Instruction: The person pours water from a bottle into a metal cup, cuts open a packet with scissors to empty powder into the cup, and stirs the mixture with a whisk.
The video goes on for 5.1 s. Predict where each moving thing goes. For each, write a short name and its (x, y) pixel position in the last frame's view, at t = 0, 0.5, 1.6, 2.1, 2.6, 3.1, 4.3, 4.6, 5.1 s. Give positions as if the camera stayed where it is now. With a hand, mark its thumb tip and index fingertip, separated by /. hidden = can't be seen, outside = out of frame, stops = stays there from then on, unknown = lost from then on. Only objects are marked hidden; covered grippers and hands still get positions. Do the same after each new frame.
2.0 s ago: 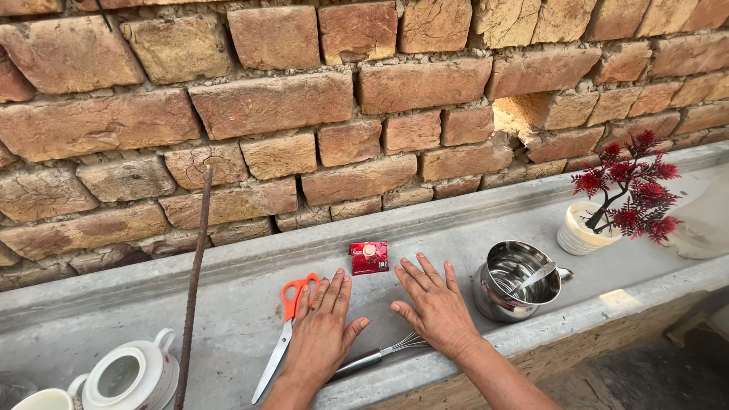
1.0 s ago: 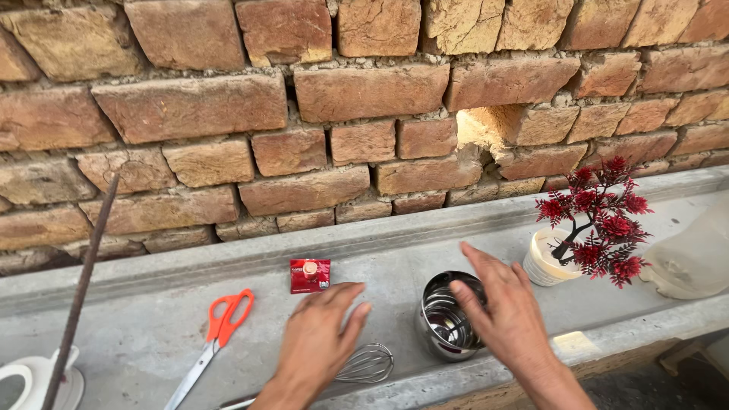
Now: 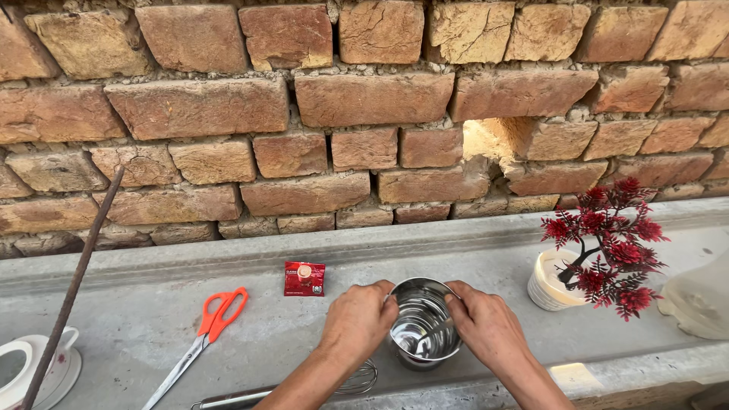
steel cup with handle: (423, 322) (383, 302) (364, 313) stops
small metal spoon: (456, 343) (456, 343) (380, 305) (267, 299) outside outside outside hidden hidden
left hand: (391, 300)/(390, 294) (352, 285)/(351, 277) (386, 280)/(372, 283) (276, 276)/(276, 284) outside outside (72, 317)/(84, 300) (240, 314)/(247, 293) (351, 296)/(359, 269)
right hand: (450, 298)/(447, 290) (406, 276)/(405, 268) (413, 276)/(415, 255) (343, 284)/(346, 258) (162, 315)/(169, 284) (38, 351)/(46, 315) (208, 333)/(216, 302) (310, 322)/(317, 294) (413, 320)/(417, 295)

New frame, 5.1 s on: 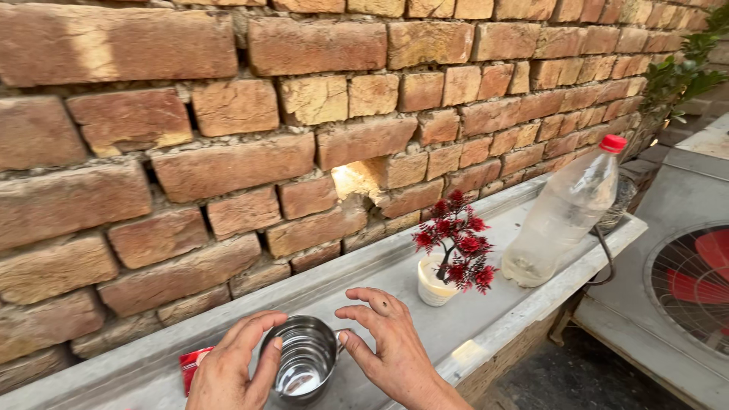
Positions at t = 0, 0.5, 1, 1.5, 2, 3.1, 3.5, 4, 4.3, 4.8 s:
clear plastic bottle: (560, 216) (560, 216) (560, 216) (560, 216) (560, 216) (558, 213) (548, 218) (552, 215) (558, 211) (516, 249)
red bottle cap: (613, 143) (613, 143) (613, 143) (613, 143) (613, 143) (590, 145) (568, 151) (575, 149) (584, 126) (551, 124)
left hand: (281, 342)/(281, 314) (251, 362)/(300, 315) (226, 355)/(253, 337) (212, 370)/(242, 346) (365, 314)/(381, 290) (577, 211)/(531, 162) (565, 216)/(524, 163) (574, 216)/(530, 162) (584, 209)/(536, 146) (543, 226)/(501, 157)
right hand: (343, 339)/(340, 316) (361, 336)/(359, 316) (352, 368)/(355, 343) (358, 382)/(360, 359) (496, 327)/(508, 294) (556, 215)/(601, 165) (539, 235)/(585, 183) (533, 244)/(575, 191) (540, 248)/(587, 186) (499, 305)/(538, 231)

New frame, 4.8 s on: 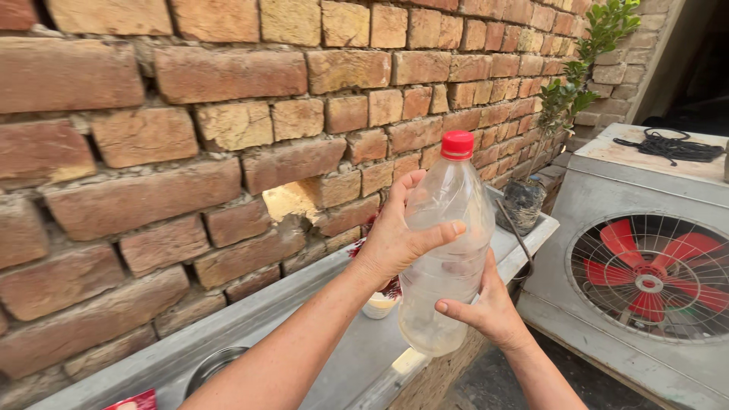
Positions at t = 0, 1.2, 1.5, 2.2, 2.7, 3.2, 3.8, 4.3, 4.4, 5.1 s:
clear plastic bottle: (444, 253) (328, 381) (320, 386) (316, 385) (316, 385) (323, 380) (328, 380) (336, 378) stops
red bottle cap: (457, 145) (186, 338) (169, 354) (162, 378) (165, 383) (173, 383) (183, 387) (193, 389) (187, 389) (184, 400)
left hand: (459, 231)/(424, 173) (191, 339)/(211, 309) (181, 350)/(196, 317) (179, 378)/(199, 342) (179, 387)/(191, 346) (188, 397)/(205, 349) (202, 389)/(215, 352) (212, 382)/(217, 350) (205, 396)/(209, 337) (206, 405)/(218, 368)
right hand: (438, 306)/(465, 235) outside/(345, 314) outside/(337, 320) outside/(331, 324) outside/(333, 327) outside/(339, 325) outside/(343, 328) outside/(343, 324) outside/(345, 325) outside/(339, 323)

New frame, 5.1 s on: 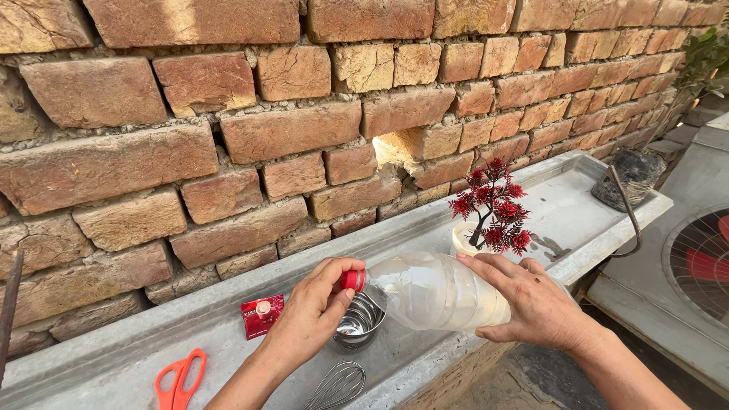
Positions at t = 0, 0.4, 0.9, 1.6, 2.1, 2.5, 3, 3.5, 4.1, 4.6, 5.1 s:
clear plastic bottle: (453, 294) (455, 293) (458, 294) (457, 296) (447, 298) (454, 293) (469, 287) (476, 283) (479, 282) (483, 281) (488, 279)
red bottle cap: (351, 280) (351, 279) (356, 280) (354, 286) (342, 293) (333, 288) (325, 275) (320, 275) (320, 281) (319, 285) (318, 286)
left hand: (353, 292)/(360, 267) (351, 295)/(354, 253) (356, 289)/(359, 261) (354, 296)/(355, 270) (348, 306)/(342, 286) (342, 293)/(332, 285) (331, 282)/(325, 276) (328, 284)/(321, 276) (328, 290)/(319, 281) (328, 293)/(319, 284) (326, 296)/(319, 286)
right hand: (485, 340)/(457, 252) (483, 340)/(456, 251) (486, 339)/(460, 252) (487, 339)/(455, 254) (478, 340)/(444, 257) (480, 336)/(446, 255) (493, 326)/(456, 248) (501, 320)/(460, 245) (503, 320)/(460, 244) (505, 319)/(465, 247) (511, 318)/(466, 246)

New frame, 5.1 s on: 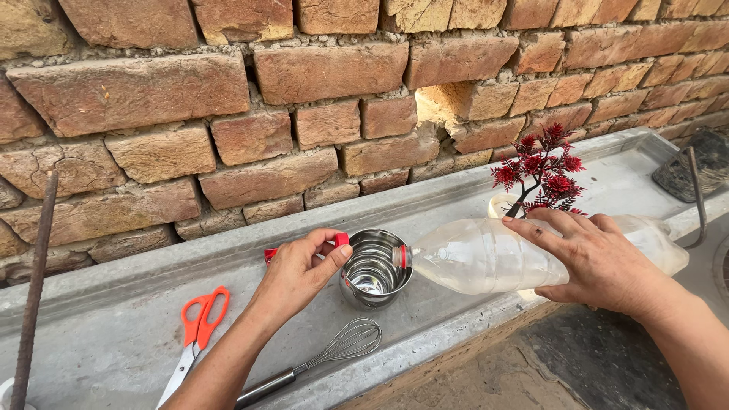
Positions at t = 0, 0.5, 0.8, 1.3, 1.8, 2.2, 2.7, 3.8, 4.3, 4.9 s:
red bottle cap: (341, 240) (338, 241) (335, 238) (334, 232) (335, 232) (336, 233) (336, 233) (338, 235) (349, 240) (360, 247)
left hand: (349, 251)/(342, 240) (346, 250)/(339, 241) (342, 247)/(335, 239) (341, 241)/(336, 234) (342, 239)/(337, 234) (342, 241)/(337, 236) (344, 242)/(337, 236) (346, 243)/(339, 237) (358, 247)/(352, 239) (371, 256)/(362, 252)
right hand: (543, 298)/(505, 217) (546, 293)/(506, 213) (543, 289)/(507, 211) (550, 285)/(514, 210) (556, 286)/(519, 214) (558, 284)/(521, 212) (562, 284)/(523, 211) (565, 282)/(524, 210) (567, 284)/(524, 214) (552, 291)/(523, 215)

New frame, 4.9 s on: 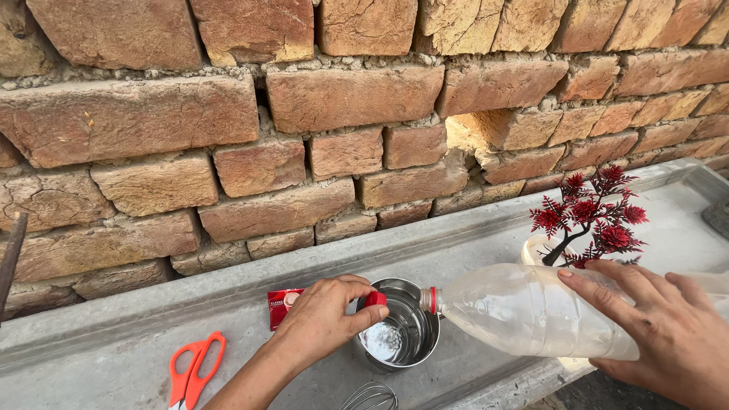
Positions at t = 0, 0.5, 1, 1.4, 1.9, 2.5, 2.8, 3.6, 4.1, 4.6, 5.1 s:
steel cup with handle: (396, 325) (393, 324) (402, 343) (403, 347) (385, 330) stops
clear plastic bottle: (567, 312) (561, 311) (561, 319) (556, 323) (554, 327) (564, 322) (564, 320) (563, 317) (565, 320) (557, 333) (535, 327)
red bottle cap: (374, 302) (363, 309) (372, 335) (373, 340) (355, 323) (323, 310) (318, 315) (314, 324) (319, 322) (344, 300) (388, 281)
left hand: (386, 315)/(375, 306) (374, 325)/(363, 295) (378, 352)/(365, 312) (378, 358)/(367, 315) (366, 336)/(352, 307) (329, 326)/(328, 288) (324, 332)/(327, 289) (321, 341)/(324, 301) (326, 339)/(328, 301) (349, 321)/(353, 283) (395, 302)/(392, 261)
right hand: (595, 362)/(562, 270) (595, 371)/(599, 267) (602, 387)/(607, 281) (603, 390)/(603, 288) (603, 388)/(587, 286) (603, 376)/(567, 278) (601, 374)/(561, 280) (608, 369)/(561, 281) (606, 376)/(562, 282) (572, 391)/(550, 281) (551, 391)/(542, 278)

